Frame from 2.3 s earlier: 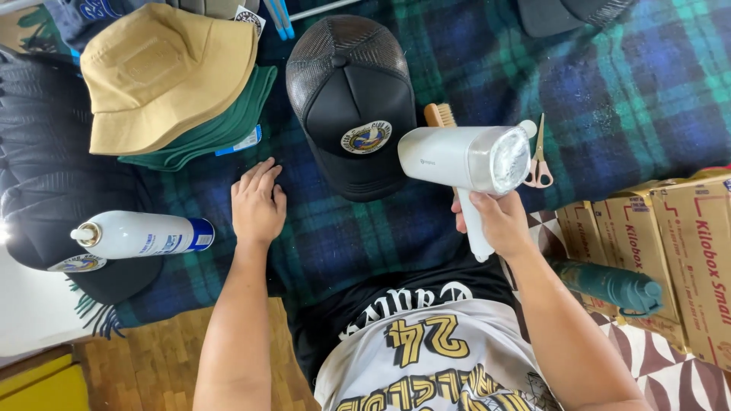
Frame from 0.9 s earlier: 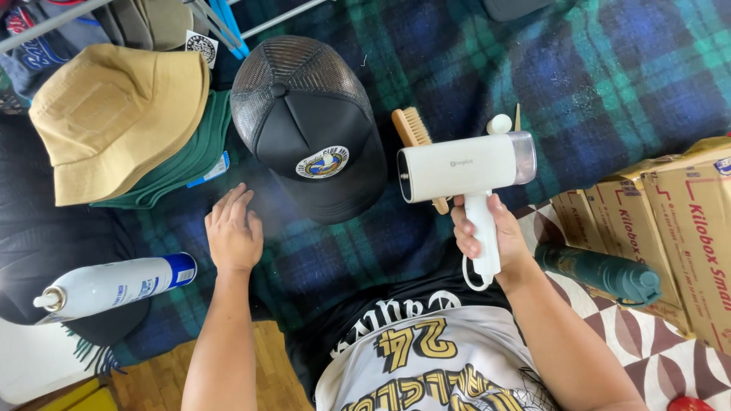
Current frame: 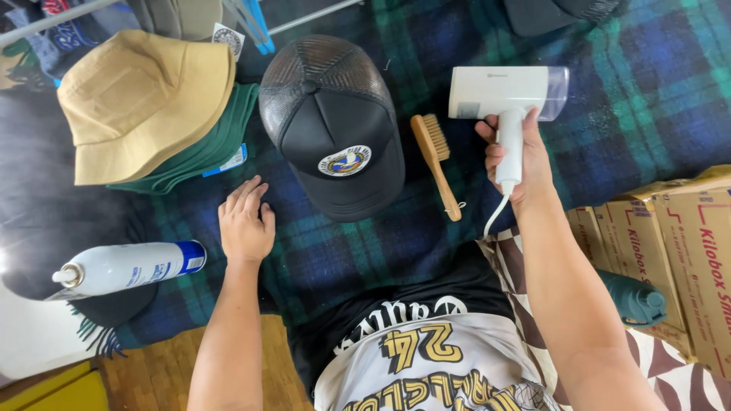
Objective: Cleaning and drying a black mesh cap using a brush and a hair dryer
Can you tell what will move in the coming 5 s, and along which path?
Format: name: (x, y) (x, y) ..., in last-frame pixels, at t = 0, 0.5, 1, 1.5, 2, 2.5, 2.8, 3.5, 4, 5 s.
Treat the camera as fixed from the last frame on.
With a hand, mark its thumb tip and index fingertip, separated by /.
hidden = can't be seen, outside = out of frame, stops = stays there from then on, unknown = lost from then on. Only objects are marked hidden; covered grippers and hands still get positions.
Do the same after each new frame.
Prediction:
white handheld dryer: (508, 97) (524, 95) stops
black mesh cap with round logo: (332, 124) (332, 124) (332, 124) (333, 122) (326, 122) (326, 127) (328, 127) (327, 127) (320, 121) (341, 142)
left hand: (265, 204)/(266, 187) (264, 206)/(266, 187) (268, 183)/(279, 176) (302, 185)/(307, 172) (239, 132)/(260, 98) (260, 120)/(256, 96) (280, 99)/(256, 85) (273, 91)/(256, 74) (217, 136)/(222, 112) (318, 218)/(325, 180)
right hand: (537, 110)/(488, 118) (525, 111)/(537, 149) (433, 150)/(428, 136) (398, 152)/(401, 130) (385, 89)/(380, 57) (356, 102)/(375, 54) (372, 68)/(367, 49) (371, 46)/(340, 35) (360, 43)/(355, 36) (353, 266)/(418, 150)

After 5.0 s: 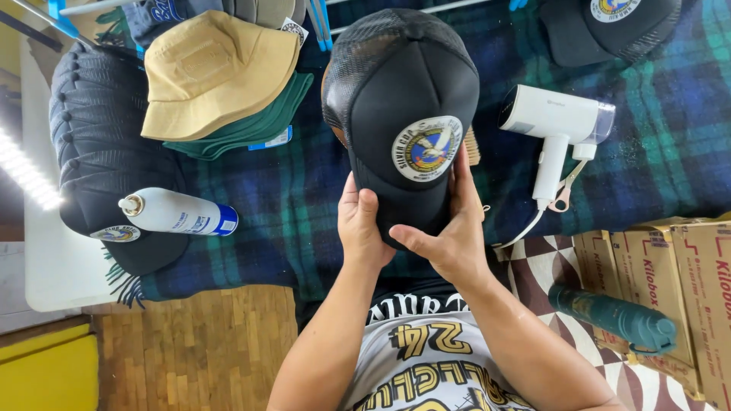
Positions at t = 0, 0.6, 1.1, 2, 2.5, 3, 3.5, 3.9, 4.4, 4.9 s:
black mesh cap with round logo: (402, 116) (389, 110) (382, 106) (393, 118) (412, 164) (394, 217) (467, 126) (542, 72) (593, 16) (593, 16)
left hand: (366, 185)/(374, 157) (351, 184)/(369, 167) (337, 166)/(359, 150) (348, 201)/(329, 156) (367, 222)/(342, 148) (356, 250)/(374, 199) (306, 161)/(312, 167) (338, 191)/(334, 202) stops
right hand: (389, 234)/(463, 140) (383, 236)/(446, 150) (402, 247)/(470, 150) (453, 207)/(465, 156) (476, 203)/(493, 157) (461, 209)/(452, 170) (536, 177)/(529, 158) (543, 140)/(546, 127) (592, 33)/(591, 39) (578, 28)/(604, 44)

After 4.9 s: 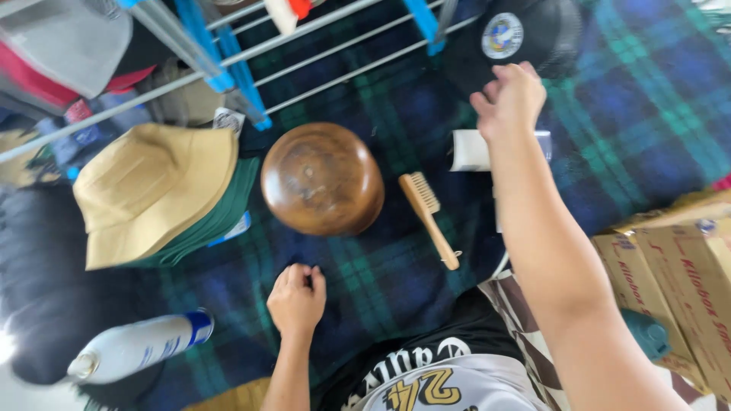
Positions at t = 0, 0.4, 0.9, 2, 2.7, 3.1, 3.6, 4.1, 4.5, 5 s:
black mesh cap with round logo: (63, 337) (63, 337) (63, 337) (4, 330) (334, 237) (329, 256) (355, 223) (371, 273) (347, 293) (316, 283)
left hand: (311, 269)/(308, 278) (311, 270)/(305, 275) (182, 386)/(182, 387) outside (326, 336)/(290, 298) (287, 296)/(246, 276) (261, 212)/(244, 211) (323, 308)/(308, 268) (319, 364)/(329, 342) (334, 323)/(334, 303)
right hand: (497, 76)/(524, 87) (392, 234)/(392, 231) (367, 263)/(365, 256) (361, 267)/(358, 261) (382, 276)/(372, 246) (402, 406)/(381, 271) (429, 267)/(403, 262) (395, 309)/(406, 285) (355, 342)/(363, 319) (364, 320)/(368, 322)

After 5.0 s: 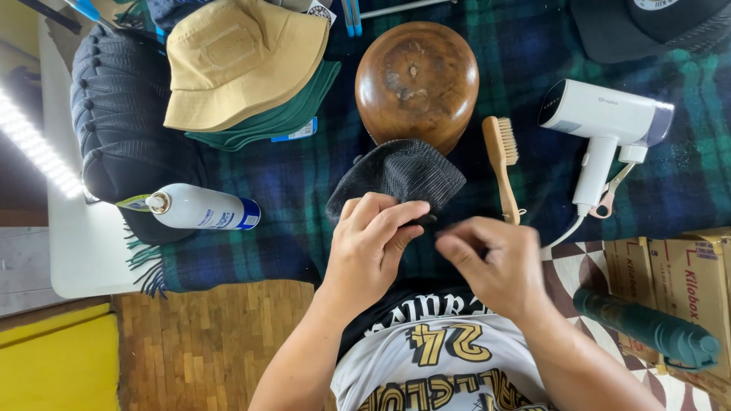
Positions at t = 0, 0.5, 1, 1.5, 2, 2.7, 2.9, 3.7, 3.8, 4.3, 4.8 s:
black mesh cap with round logo: (397, 188) (418, 188) (412, 185) (418, 186) (425, 185) (435, 195) (456, 204) (436, 84) (425, 101) (429, 98) (421, 97)
left hand: (419, 224)/(426, 203) (428, 252)/(420, 249) (431, 219)/(416, 215) (435, 217)/(423, 219) (439, 230)/(427, 230) (448, 246)/(428, 254) (451, 281)/(429, 263) (329, 99)/(318, 56) (333, 106)/(323, 66) (407, 133)/(393, 75) (365, 54)/(368, 6)
right hand: (440, 236)/(439, 240) (480, 182)/(471, 197) (468, 197)/(457, 209) (466, 206)/(454, 203) (457, 213)/(460, 216) (480, 240)/(494, 224) (466, 235)/(511, 186) (449, 162)/(428, 163) (422, 186)/(411, 184) (456, 69)/outside (447, 67)/(455, 13)

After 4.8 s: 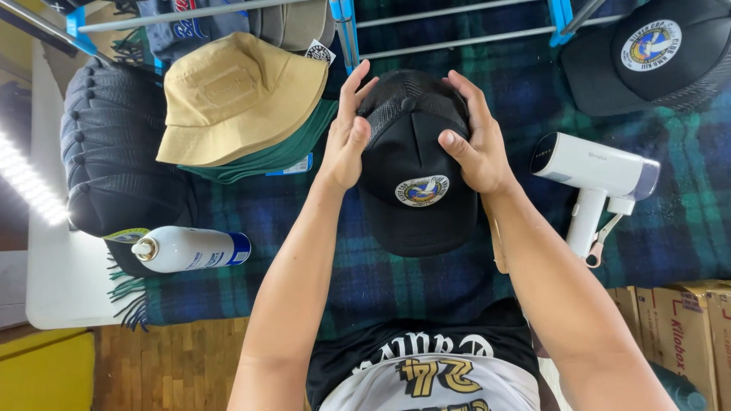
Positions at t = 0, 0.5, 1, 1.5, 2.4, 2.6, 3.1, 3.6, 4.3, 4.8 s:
wooden bristle brush: (496, 234) (496, 234) (496, 234) (496, 234) (498, 205) (462, 238) (467, 226) (350, 214) (369, 231) (435, 253)
left hand: (362, 119)/(368, 66) (355, 171)/(348, 102) (357, 138)/(370, 88) (353, 79)/(393, 83) (377, 232)/(357, 206) (374, 234)/(357, 209) (376, 235)/(359, 209) (359, 234)/(367, 211) (346, 246)/(370, 209) (341, 244)/(367, 208)
right hand: (443, 132)/(452, 75) (433, 186)/(467, 98) (469, 159)/(454, 82) (426, 106)/(424, 76) (499, 216)/(509, 189) (462, 257)/(459, 251) (472, 249)/(471, 239) (374, 227)/(355, 202) (401, 245)/(388, 221) (460, 273)/(451, 246)

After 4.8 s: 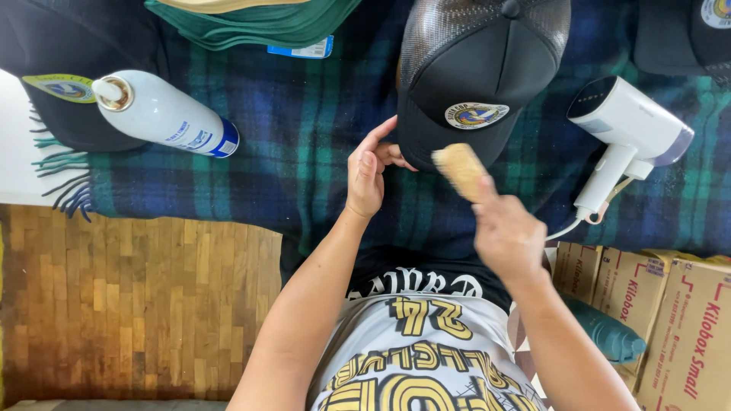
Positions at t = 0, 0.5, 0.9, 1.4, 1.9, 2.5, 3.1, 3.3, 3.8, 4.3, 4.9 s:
wooden bristle brush: (469, 180) (445, 200) (569, 149) (603, 136) (568, 120) (556, 116) (581, 40) (550, 14) (423, 119) (463, 191) (581, 150)
left hand: (364, 152)/(394, 118) (398, 151)/(393, 122) (403, 149)/(398, 120) (404, 147)/(401, 119) (403, 149)/(400, 120) (400, 150)/(396, 122) (404, 149)/(398, 121) (404, 150)/(398, 122) (354, 151)/(399, 125) (347, 146)/(390, 119) (408, 149)/(404, 121)
right hand: (484, 208)/(482, 177) (452, 223)/(450, 200) (552, 177)/(572, 149) (571, 163)/(595, 132) (538, 145)/(556, 121) (519, 151)/(546, 122) (568, 73)/(579, 30) (525, 70)/(546, 13) (430, 152)/(411, 123) (468, 213)/(463, 190) (560, 174)/(572, 149)

